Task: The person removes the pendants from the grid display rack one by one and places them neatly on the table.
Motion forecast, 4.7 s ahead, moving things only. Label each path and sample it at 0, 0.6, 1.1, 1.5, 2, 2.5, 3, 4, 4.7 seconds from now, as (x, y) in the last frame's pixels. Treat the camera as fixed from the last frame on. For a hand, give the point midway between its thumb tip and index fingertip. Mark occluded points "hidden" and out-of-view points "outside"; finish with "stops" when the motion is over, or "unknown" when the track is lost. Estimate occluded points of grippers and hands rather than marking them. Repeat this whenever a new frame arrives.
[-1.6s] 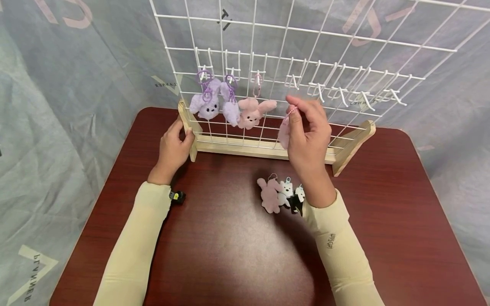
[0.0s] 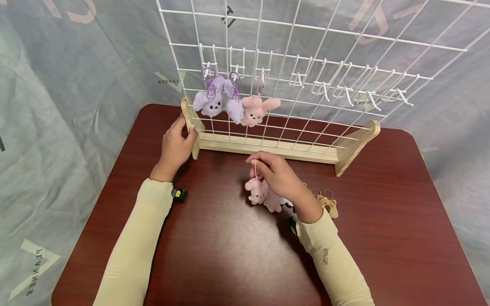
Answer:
pink plush bunny pendant: (254, 112) (254, 112) (254, 112) (254, 112) (254, 112) (254, 112) (250, 111) (254, 118) (251, 142)
right hand: (250, 162) (248, 172) (254, 172) (256, 158) (266, 117) (257, 101) (255, 95) (264, 101) (260, 124)

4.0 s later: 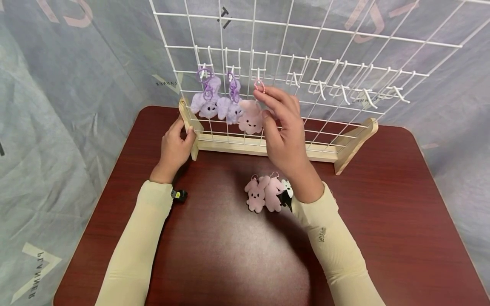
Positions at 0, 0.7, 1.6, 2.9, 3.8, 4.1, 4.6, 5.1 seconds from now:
pink plush bunny pendant: (250, 118) (248, 142) (245, 175) (240, 192) (238, 194) stops
right hand: (261, 101) (256, 124) (247, 145) (234, 164) (236, 172) (239, 171) (232, 188) (228, 143)

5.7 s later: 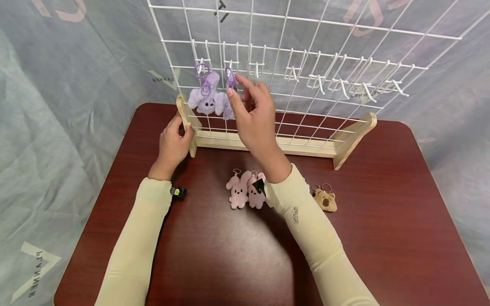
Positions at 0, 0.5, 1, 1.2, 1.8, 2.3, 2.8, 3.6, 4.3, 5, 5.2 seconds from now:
purple plush bunny pendant: (227, 105) (224, 108) (224, 115) (224, 120) (228, 145) (223, 163) (214, 152) (216, 178) (218, 194) (220, 192) (221, 191)
right hand: (231, 82) (224, 83) (223, 89) (222, 98) (222, 122) (221, 137) (220, 145) (217, 162) (222, 174) (223, 168) (218, 150)

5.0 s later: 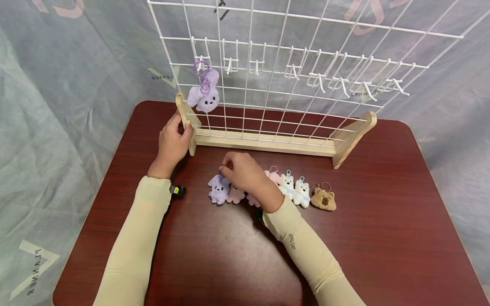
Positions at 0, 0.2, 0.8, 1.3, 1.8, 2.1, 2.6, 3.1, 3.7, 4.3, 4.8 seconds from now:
purple plush bunny pendant: (206, 98) (206, 98) (206, 98) (199, 101) (203, 105) (203, 110) (206, 125) (201, 140) (195, 154) (195, 176) (197, 185)
right hand: (222, 166) (218, 148) (207, 87) (199, 87) (202, 87) (201, 92) (200, 108) (202, 115) (195, 132) (190, 151) (192, 166)

